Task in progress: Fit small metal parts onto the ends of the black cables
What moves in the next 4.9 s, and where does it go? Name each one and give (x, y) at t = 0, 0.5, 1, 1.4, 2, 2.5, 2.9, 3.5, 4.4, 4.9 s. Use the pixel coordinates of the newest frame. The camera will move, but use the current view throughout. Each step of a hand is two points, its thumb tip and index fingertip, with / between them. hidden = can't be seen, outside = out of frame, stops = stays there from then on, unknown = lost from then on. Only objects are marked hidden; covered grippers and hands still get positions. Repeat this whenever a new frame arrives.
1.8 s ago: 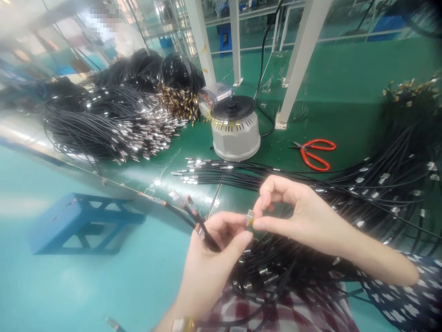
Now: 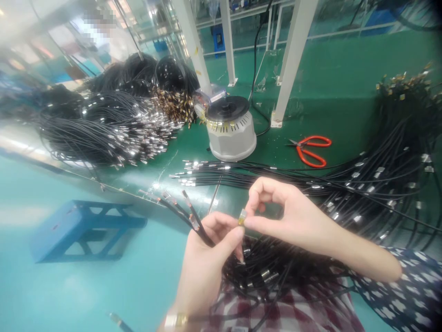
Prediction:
bunch of black cables with metal plugs: (208, 241) (209, 242) (211, 239) (206, 237) (208, 233) (209, 232) (210, 237) (211, 238) (213, 235) (208, 238)
small yellow tape strip: (242, 222) (243, 222) (241, 221) (239, 216) (229, 212) (229, 211) (230, 213) stops
left hand: (245, 227)/(240, 231) (245, 227)/(240, 229) (236, 214)/(238, 225) (239, 217)/(236, 217) (230, 211)/(227, 213) (232, 213)/(224, 206) (234, 219)/(226, 209) (236, 218)/(229, 208) (229, 212)/(231, 210) (237, 221)/(235, 222)
right hand: (247, 221)/(257, 212) (249, 222)/(242, 213) (247, 220)/(241, 220) (246, 214)/(236, 208) (233, 211)/(235, 221) (234, 209)/(239, 221) (230, 215)/(242, 225) (228, 214)/(241, 224) (228, 210)/(240, 222) (231, 210)/(240, 219)

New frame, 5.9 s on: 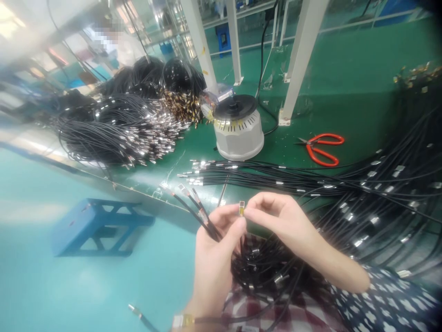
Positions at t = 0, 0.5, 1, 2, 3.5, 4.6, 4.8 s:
bunch of black cables with metal plugs: (217, 236) (218, 233) (221, 239) (224, 243) (222, 246) (232, 244) (241, 240)
left hand: (244, 218)/(239, 212) (239, 211)/(239, 219) (244, 220)/(243, 230) (243, 220)/(247, 234) (240, 218)/(243, 231) (230, 202)/(246, 218) (245, 204)/(255, 202)
right hand: (242, 211)/(249, 220) (242, 215)/(249, 228) (240, 216)/(246, 229) (240, 210)/(247, 224) (231, 285)/(238, 294) (246, 229)/(244, 236) (252, 219)/(245, 208)

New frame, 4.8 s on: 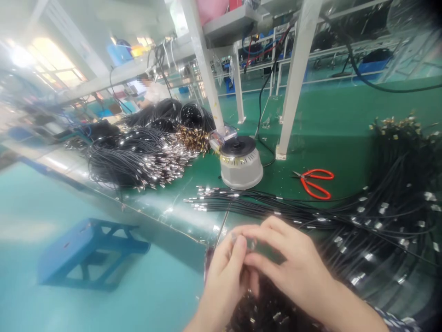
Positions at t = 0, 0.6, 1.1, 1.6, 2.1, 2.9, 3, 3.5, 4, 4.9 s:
bunch of black cables with metal plugs: (242, 267) (255, 269) (248, 255) (240, 248) (240, 239) (233, 237) (233, 238) (234, 247) (239, 258) (240, 262)
small yellow tape strip: hidden hidden hidden hidden hidden hidden (240, 168) (255, 228) (261, 246) (258, 244)
small yellow tape strip: hidden hidden hidden hidden hidden (234, 158) (233, 160) (252, 212) (258, 219) (257, 221)
left hand: (245, 232)/(255, 231) (270, 262)/(279, 283) (261, 245)/(269, 264) (253, 237)/(254, 251) (249, 234)/(254, 243) (241, 234)/(250, 242) (241, 234)/(249, 243) (249, 242)/(249, 248) (255, 254)/(254, 263) (257, 255)/(255, 268)
right hand: (252, 247)/(245, 236) (248, 253)/(250, 253) (240, 241)/(241, 238) (241, 236)/(233, 228) (238, 205)/(238, 210) (235, 159)/(241, 159) (232, 158)/(242, 157) (250, 224)/(256, 220) (262, 249)/(259, 222) (262, 250)/(261, 228)

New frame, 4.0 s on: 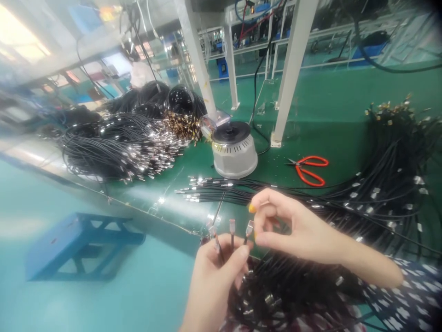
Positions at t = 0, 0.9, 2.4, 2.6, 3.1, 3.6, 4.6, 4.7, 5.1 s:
bunch of black cables with metal plugs: (232, 250) (233, 255) (233, 260) (233, 261) (233, 258) (232, 236) (225, 236) (224, 237) (224, 247)
small yellow tape strip: (255, 237) (251, 235) (251, 240) (251, 241) (249, 235) (253, 225) (238, 221) (237, 222) (236, 225)
small yellow tape strip: (251, 209) (251, 211) (251, 213) (250, 212) (244, 205) (248, 198) (257, 199) (257, 202) (257, 204)
left hand: (249, 245)/(247, 254) (251, 246)/(248, 258) (253, 250)/(251, 261) (254, 251)/(251, 262) (255, 253)/(252, 258) (255, 224)/(249, 224) (235, 216)/(231, 226) (234, 216)/(232, 228) (239, 228)/(231, 230)
right hand: (256, 240)/(253, 213) (256, 241)/(254, 218) (254, 245)/(253, 221) (254, 243)/(252, 220) (252, 242)/(245, 210) (256, 237)/(251, 204) (246, 224)/(258, 206) (243, 221)/(258, 208) (242, 219)/(258, 210)

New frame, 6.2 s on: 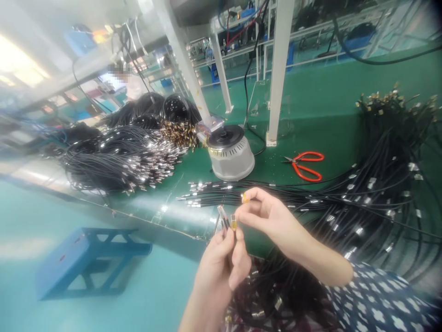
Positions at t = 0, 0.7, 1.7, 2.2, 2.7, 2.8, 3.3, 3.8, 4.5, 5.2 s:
bunch of black cables with metal plugs: (229, 240) (231, 265) (228, 268) (229, 269) (231, 273) (230, 273) (228, 265) (225, 266) (230, 268) (230, 268)
small yellow tape strip: (234, 225) (247, 225) (235, 257) (235, 261) (239, 266) (240, 266) (230, 252) (226, 253) (238, 260) (235, 265)
small yellow tape strip: (244, 198) (253, 194) (255, 232) (252, 238) (251, 239) (251, 239) (244, 233) stops
left hand: (236, 226)/(241, 243) (227, 248)/(249, 226) (252, 243)/(246, 231) (252, 248)/(252, 232) (252, 250)/(253, 232) (251, 250)/(252, 234) (244, 238)/(242, 236) (240, 237)/(234, 232) (245, 240)/(241, 252) (248, 243)/(243, 251)
right hand: (236, 213)/(247, 203) (244, 213)/(255, 200) (253, 237)/(263, 246) (252, 241)/(260, 249) (254, 241)/(261, 252) (254, 239)/(262, 252) (250, 231)/(250, 245) (241, 234)/(247, 244) (243, 233)/(251, 249) (237, 233)/(248, 241)

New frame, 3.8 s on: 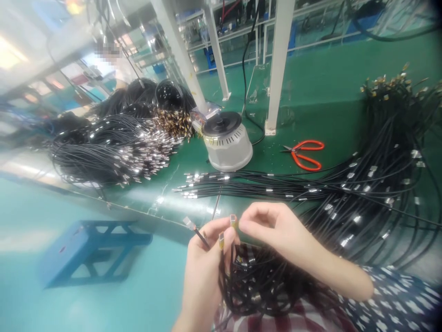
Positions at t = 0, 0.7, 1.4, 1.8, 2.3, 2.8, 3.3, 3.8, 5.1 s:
bunch of black cables with metal plugs: (220, 257) (225, 259) (225, 259) (225, 261) (223, 255) (220, 262) (223, 262) (233, 240) (219, 245)
small yellow tape strip: (221, 243) (233, 251) (230, 256) (231, 257) (226, 254) (222, 252) (219, 260) (225, 247) (194, 253)
small yellow tape strip: (235, 224) (236, 228) (236, 226) (235, 232) (235, 228) (252, 216) (245, 223) hidden hidden
left hand: (235, 228)/(230, 222) (241, 231)/(237, 242) (244, 233)/(239, 241) (244, 240)/(240, 254) (236, 232)/(245, 249) (229, 225)/(238, 232) (243, 240)/(235, 253) (237, 221)/(242, 241) (210, 210)/(222, 228)
right hand: (236, 225)/(242, 235) (239, 224)/(247, 240) (232, 224)/(243, 232) (234, 233)/(240, 237) (234, 210)/(233, 226) (248, 206)/(250, 225) (259, 219)/(250, 200) (246, 266)/(247, 276) (232, 297)/(235, 294)

